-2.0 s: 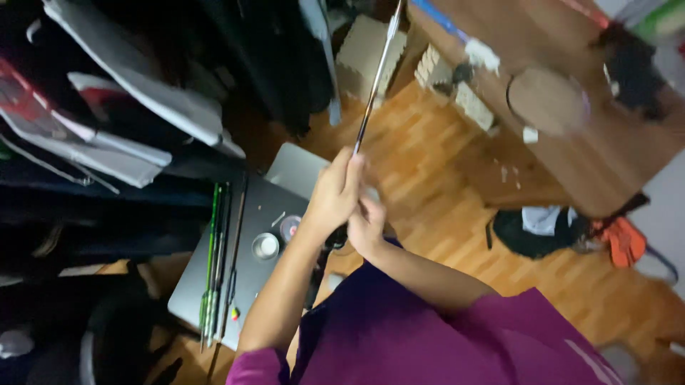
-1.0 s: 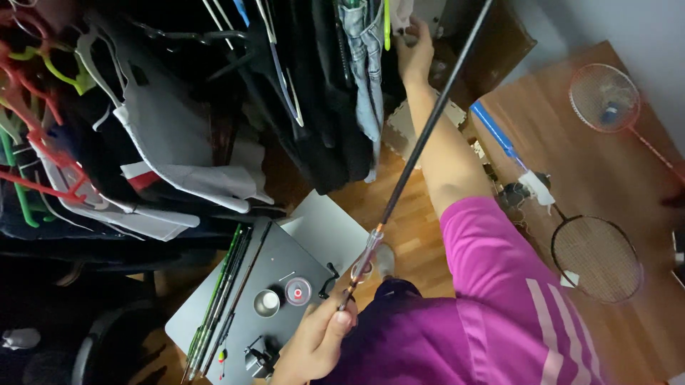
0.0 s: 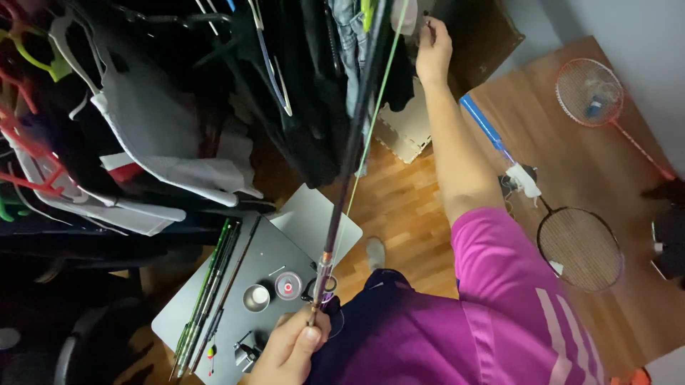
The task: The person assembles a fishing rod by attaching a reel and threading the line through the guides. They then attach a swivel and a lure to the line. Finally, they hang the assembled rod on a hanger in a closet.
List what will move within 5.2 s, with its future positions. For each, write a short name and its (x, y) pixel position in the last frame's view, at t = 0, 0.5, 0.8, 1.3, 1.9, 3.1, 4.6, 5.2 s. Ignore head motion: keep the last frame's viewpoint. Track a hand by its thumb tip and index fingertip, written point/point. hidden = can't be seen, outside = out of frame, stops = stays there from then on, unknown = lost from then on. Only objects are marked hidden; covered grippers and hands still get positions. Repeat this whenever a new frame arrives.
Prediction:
dark fishing rod with reel: (329, 251) (331, 259) (330, 258) (349, 276) (349, 274) (351, 272) (388, 280) (376, 241)
shiny multicoloured fishing lure: hidden hidden hidden hidden hidden hidden (400, 65) (416, 59)
pale pink garment: (405, 15) (405, 15) (405, 15) (405, 15) (369, 17) (366, 23) (384, 37) (384, 37)
small black cloth: hidden hidden hidden (386, 70) hidden hidden (382, 90) (382, 95)
left hand: (315, 330)/(323, 337) (318, 330)/(325, 341) (318, 333)/(326, 340) (321, 341)/(325, 348) (325, 336)/(329, 345) (328, 338)/(332, 350) (344, 329)/(347, 337) (345, 315)/(348, 326)
right hand: (425, 25)/(424, 17) (415, 38)/(417, 30) (410, 38)/(414, 38) (414, 20)/(419, 23) (404, 25)/(403, 25) (379, 47)/(384, 53) (402, 85)/(401, 86) (411, 76)/(408, 80)

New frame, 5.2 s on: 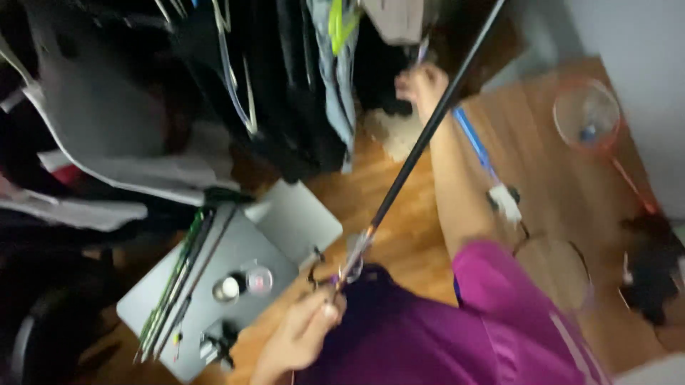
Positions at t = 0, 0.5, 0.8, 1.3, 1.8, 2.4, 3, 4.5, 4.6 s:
dark fishing rod with reel: (369, 233) (371, 233) (370, 237) (365, 232) (354, 216) (374, 147) (385, 99) stops
shiny multicoloured fishing lure: (423, 50) (417, 47) (415, 50) (439, 50) (434, 53) (461, 82) (446, 92) hidden hidden
small black cloth: (383, 83) (377, 74) (380, 73) (383, 75) (382, 79) (398, 113) (394, 110) (394, 120) (394, 121)
left hand: (333, 305)/(334, 317) (335, 310)/(334, 320) (336, 313)/(335, 323) (333, 308)/(333, 319) (332, 298)/(332, 314) (382, 183)/(376, 174) (402, 116)/(401, 119) (399, 119)/(393, 118) (398, 119)/(392, 118)
right hand: (416, 67)/(412, 71) (407, 68)/(404, 71) (406, 71)/(403, 75) (418, 61)/(416, 64) (416, 69)/(415, 68) (434, 93)/(432, 95) (421, 108)/(418, 107) (418, 103)/(416, 97) (415, 101)/(418, 86)

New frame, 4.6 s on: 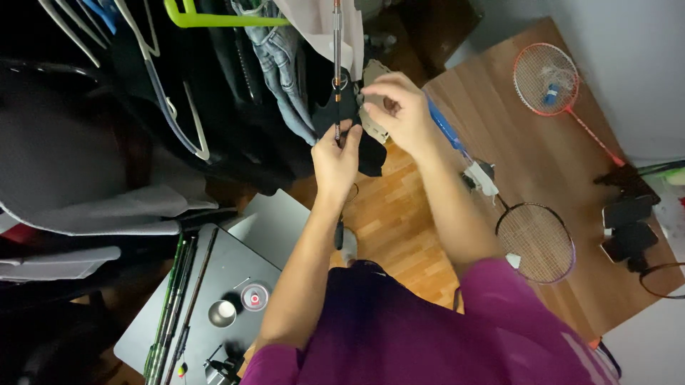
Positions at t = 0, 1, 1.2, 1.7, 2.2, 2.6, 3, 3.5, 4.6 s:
dark fishing rod with reel: (338, 109) (322, 107) (322, 108) (310, 108) (305, 110) (295, 107) (301, 107) (293, 111) (288, 119)
small black cloth: (353, 128) (344, 137) (344, 137) (337, 140) (337, 143) (337, 142) (338, 146) (340, 146) (333, 132)
left hand: (356, 125)/(351, 125) (337, 127)/(335, 127) (336, 125)/(334, 126) (328, 125)/(326, 124) (325, 125)/(328, 125) (327, 127)/(333, 128) (328, 128)/(333, 131) (329, 129)/(333, 132) (313, 130)/(319, 131)
right hand: (368, 105)/(367, 91) (346, 116)/(346, 112) (349, 116)/(347, 116) (344, 121)/(345, 120) (344, 131)/(343, 129) (342, 137)/(341, 133) (341, 140)/(340, 135) (342, 133)/(343, 131) (362, 139)/(356, 131)

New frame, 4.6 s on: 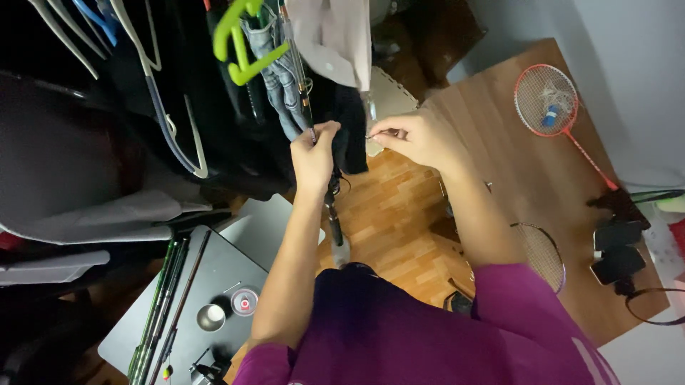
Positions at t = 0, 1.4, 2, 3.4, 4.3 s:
dark fishing rod with reel: (308, 112) (343, 105) (344, 110) (332, 117) (333, 120)
shiny multicoloured fishing lure: (371, 108) (366, 119) (363, 126) (364, 141) (364, 146)
pale pink garment: (332, 41) (329, 47) (333, 54) (343, 61) (348, 65)
left hand: (331, 125)/(336, 128) (363, 125)/(365, 128) (362, 130)/(365, 124) (358, 136)/(361, 144) (358, 138)/(361, 146)
right hand: (378, 138)/(374, 130) (361, 93)/(361, 104) (353, 110)/(351, 112) (360, 116)/(352, 117) (353, 126)/(347, 119)

